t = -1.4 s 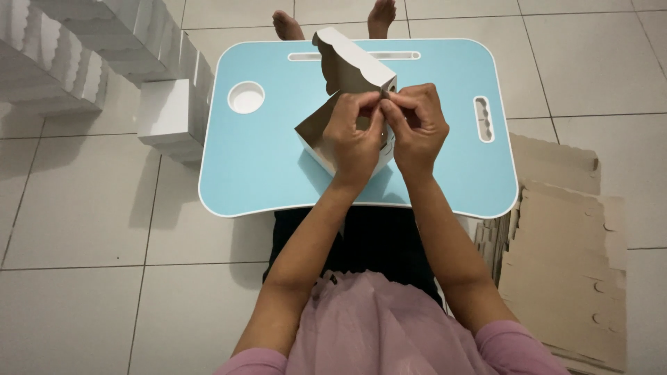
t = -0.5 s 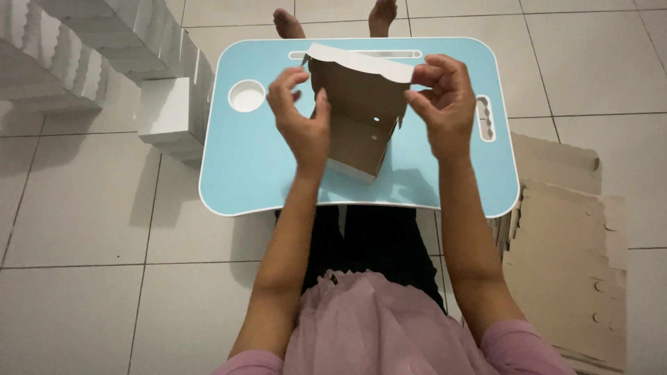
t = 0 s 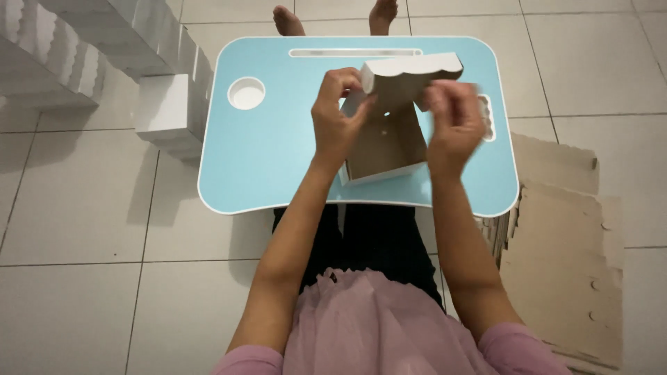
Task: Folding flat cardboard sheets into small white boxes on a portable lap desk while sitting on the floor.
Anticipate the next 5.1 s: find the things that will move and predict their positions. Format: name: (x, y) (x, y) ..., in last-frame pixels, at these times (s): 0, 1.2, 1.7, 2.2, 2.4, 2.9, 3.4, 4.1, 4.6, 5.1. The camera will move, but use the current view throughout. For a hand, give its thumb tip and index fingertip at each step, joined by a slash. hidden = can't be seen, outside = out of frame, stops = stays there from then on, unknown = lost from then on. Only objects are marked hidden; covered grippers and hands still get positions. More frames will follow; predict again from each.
white cardboard box with scalloped lid: (392, 117) (403, 124) (411, 125) (410, 125) (407, 123) (386, 116) (377, 115) (368, 134) (368, 133) (364, 129)
left hand: (375, 98)/(358, 89) (371, 102)/(372, 98) (379, 101)/(379, 98) (371, 101)/(373, 98) (375, 103)/(370, 98) (338, 78)/(342, 76) (325, 100)/(330, 89) (318, 123)/(331, 103) (326, 111)/(321, 88) (335, 126)/(325, 96)
right hand: (433, 90)/(434, 89) (399, 85)/(398, 81) (394, 105)/(391, 101) (383, 102)/(387, 98) (373, 100)/(377, 96) (434, 105)/(466, 72) (417, 98)/(414, 100) (409, 112)/(399, 103) (414, 124)/(408, 95) (393, 132)/(393, 102)

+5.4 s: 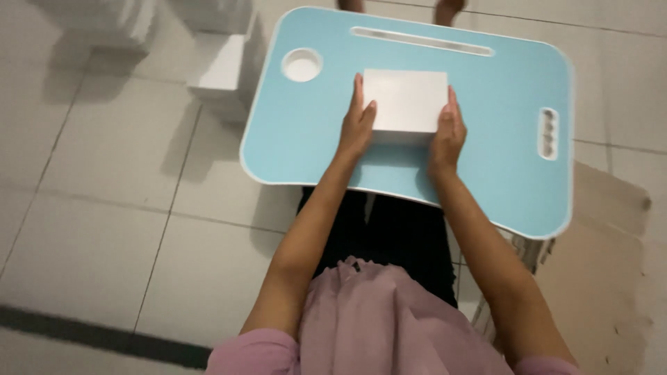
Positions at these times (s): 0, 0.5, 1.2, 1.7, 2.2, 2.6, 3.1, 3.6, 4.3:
white cardboard box with scalloped lid: (404, 105) (204, 98) (168, 81) (174, 78) (220, 32) stops
flat die-cut cardboard sheet: (589, 297) (589, 297) (589, 297) (589, 297) (589, 297) (589, 297) (599, 316) (601, 323) (501, 121)
left hand: (373, 102)/(357, 76) (206, 126)/(162, 112) (187, 109)/(159, 126) (184, 106)/(169, 133) (311, 116)/(302, 92) (449, 128)/(455, 100) (543, 169)/(559, 144) (536, 170)/(552, 147) (443, 68)/(450, 67)
right hand: (449, 109)/(452, 90) (258, 67)/(254, 69) (238, 86)/(225, 59) (261, 86)/(249, 64) (318, 91)/(324, 71) (459, 121)/(470, 100) (546, 252)/(574, 257) (568, 270)/(563, 271) (442, 83)/(438, 84)

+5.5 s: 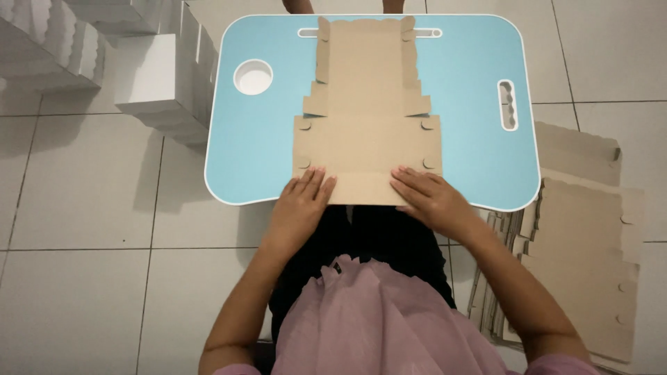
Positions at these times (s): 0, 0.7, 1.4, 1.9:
flat die-cut cardboard sheet: (366, 120) (374, 109) (372, 135) (367, 118)
left hand: (326, 200)/(335, 178) (375, 213)/(369, 159) (315, 191)/(320, 172) (305, 119)/(284, 92)
right hand: (396, 206)/(388, 181) (376, 188)/(378, 157) (454, 189)/(447, 179) (433, 102)/(440, 85)

